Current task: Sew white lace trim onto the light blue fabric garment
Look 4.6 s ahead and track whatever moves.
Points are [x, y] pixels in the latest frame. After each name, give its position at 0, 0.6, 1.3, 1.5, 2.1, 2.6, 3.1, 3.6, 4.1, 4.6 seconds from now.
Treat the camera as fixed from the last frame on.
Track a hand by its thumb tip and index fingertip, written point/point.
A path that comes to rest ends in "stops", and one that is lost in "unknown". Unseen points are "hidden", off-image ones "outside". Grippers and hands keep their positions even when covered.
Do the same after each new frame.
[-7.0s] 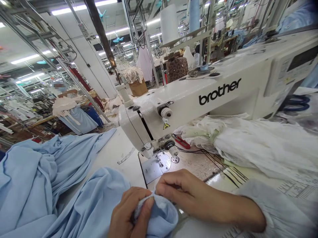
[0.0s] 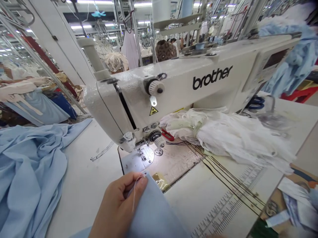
light blue fabric garment: [152, 215] [152, 215] [151, 216] [150, 218] [148, 203] [144, 190] [147, 191] [149, 192] stops
left hand: [152, 179]/[146, 190] [155, 178]/[151, 193] [148, 176]/[146, 182] [146, 173]/[144, 178] [138, 180]/[147, 170] [137, 167]/[145, 160] [140, 170]/[145, 162] [138, 174]/[146, 161] stops

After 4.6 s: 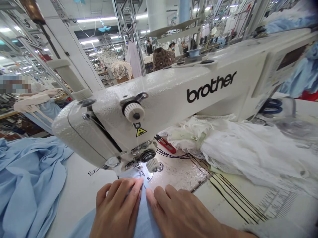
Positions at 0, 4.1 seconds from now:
right hand: [154, 204]/[150, 196] [203, 145]/[200, 131]

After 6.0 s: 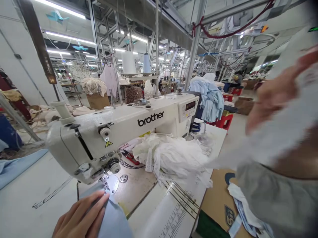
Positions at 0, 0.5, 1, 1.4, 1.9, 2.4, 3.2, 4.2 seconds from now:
light blue fabric garment: hidden [112, 234] [111, 220] [110, 221] [111, 226] [104, 232] [108, 229] [104, 224]
white lace trim strip: hidden [136, 211] [126, 208] [129, 208] [126, 212] [114, 209] [122, 213] [118, 213]

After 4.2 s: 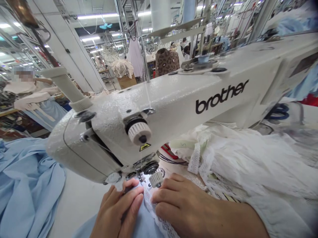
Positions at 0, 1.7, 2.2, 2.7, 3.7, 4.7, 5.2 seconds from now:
light blue fabric garment: [144, 225] [142, 223] [138, 222] [139, 224] [140, 225] [137, 226] [141, 221]
white lace trim strip: [158, 217] [154, 219] [149, 217] [147, 217] [153, 220] [153, 221] [152, 215]
right hand: [160, 213]/[164, 220] [159, 207]/[159, 213] [155, 226]/[156, 216] [156, 229]/[156, 216] [159, 213]/[151, 207] [159, 213]/[159, 214] [161, 210]/[157, 214]

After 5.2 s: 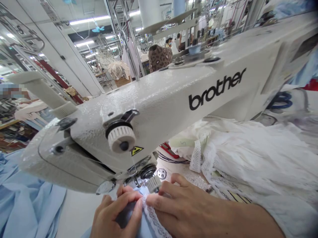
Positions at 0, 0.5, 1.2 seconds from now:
right hand: [163, 214]/[160, 218] [163, 216]/[163, 217] [163, 220]/[168, 227]

